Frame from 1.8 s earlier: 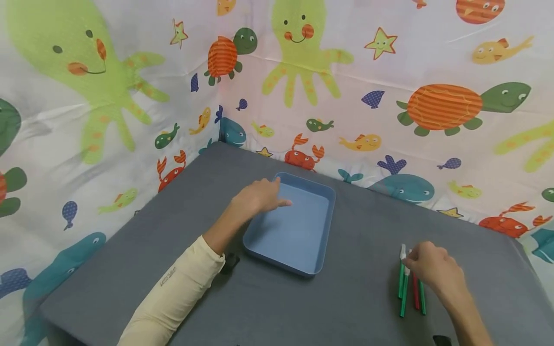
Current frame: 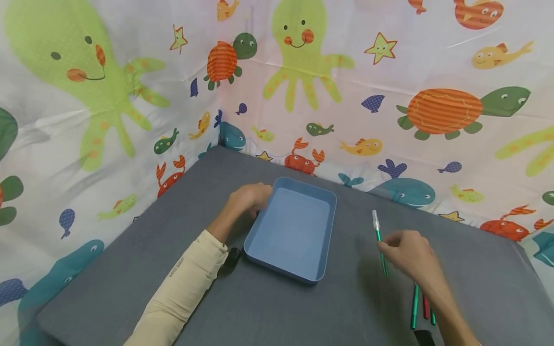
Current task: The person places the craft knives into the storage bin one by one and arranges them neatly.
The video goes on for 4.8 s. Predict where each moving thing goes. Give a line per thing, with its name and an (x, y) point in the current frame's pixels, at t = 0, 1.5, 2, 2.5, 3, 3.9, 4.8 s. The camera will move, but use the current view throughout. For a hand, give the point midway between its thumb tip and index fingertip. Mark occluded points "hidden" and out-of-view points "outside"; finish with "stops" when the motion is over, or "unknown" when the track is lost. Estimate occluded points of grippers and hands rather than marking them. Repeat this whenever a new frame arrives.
green craft knife with clear cap: (380, 242) (274, 233) (263, 237) (257, 237) stops
right hand: (381, 245) (278, 233) (267, 232) (262, 233) (261, 235) (298, 231) (385, 253)

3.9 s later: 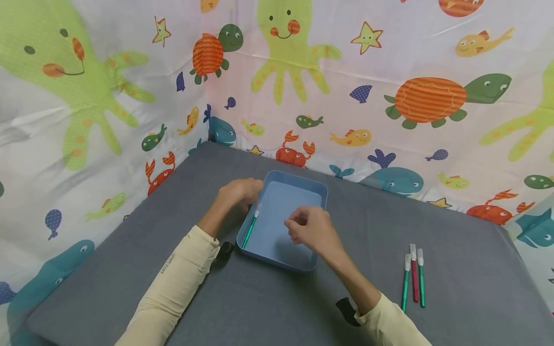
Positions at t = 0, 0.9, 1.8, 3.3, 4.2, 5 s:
green craft knife with clear cap: (405, 283) (405, 283) (405, 283) (404, 278) (375, 255) (324, 236)
right hand: (288, 224) (374, 242) (410, 271) (402, 277) (373, 252) (325, 235)

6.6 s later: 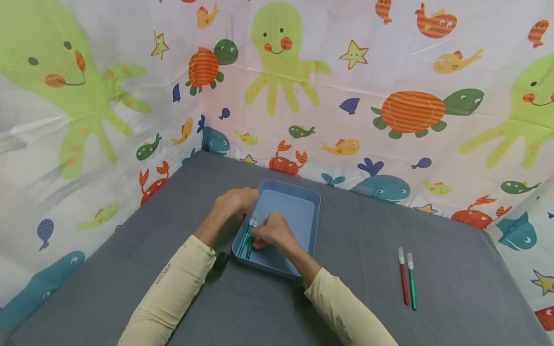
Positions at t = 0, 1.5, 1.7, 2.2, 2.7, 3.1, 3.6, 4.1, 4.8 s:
right hand: (255, 234) (255, 233) (258, 232) (267, 228) (277, 228) (287, 227) (303, 229) (315, 230) (327, 230)

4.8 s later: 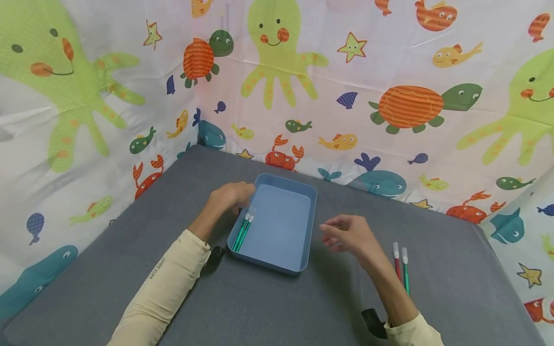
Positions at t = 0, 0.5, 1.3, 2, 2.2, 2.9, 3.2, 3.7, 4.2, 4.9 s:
right hand: (323, 226) (332, 228) (350, 230) (360, 233) (363, 234) (378, 237) (383, 242) (394, 245) (403, 251) (408, 257)

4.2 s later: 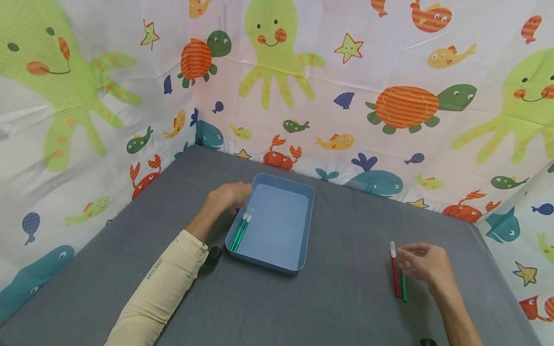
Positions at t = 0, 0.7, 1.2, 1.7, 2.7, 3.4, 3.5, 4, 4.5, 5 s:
green craft knife with clear cap: (403, 276) (403, 276) (403, 276) (394, 271) (396, 276) (395, 271) (396, 271) (387, 265) (375, 259) (377, 259)
right hand: (400, 249) (404, 256) (404, 261) (401, 266) (401, 273) (403, 266) (402, 264) (395, 254) (388, 247) (386, 246)

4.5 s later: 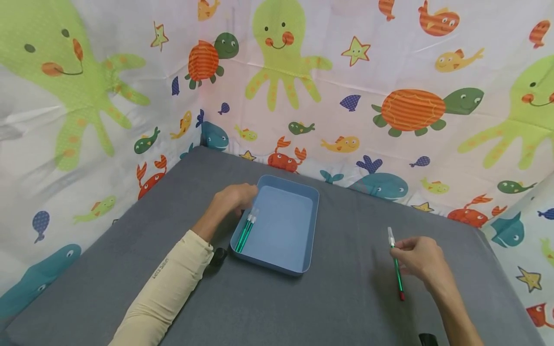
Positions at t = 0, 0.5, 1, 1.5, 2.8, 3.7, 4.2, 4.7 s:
green craft knife with clear cap: (396, 260) (393, 259) (385, 257) (375, 253) (357, 244) (347, 240) (340, 236) (335, 236)
right hand: (394, 250) (392, 249) (385, 246) (374, 244) (356, 235) (346, 231) (339, 228) (335, 227)

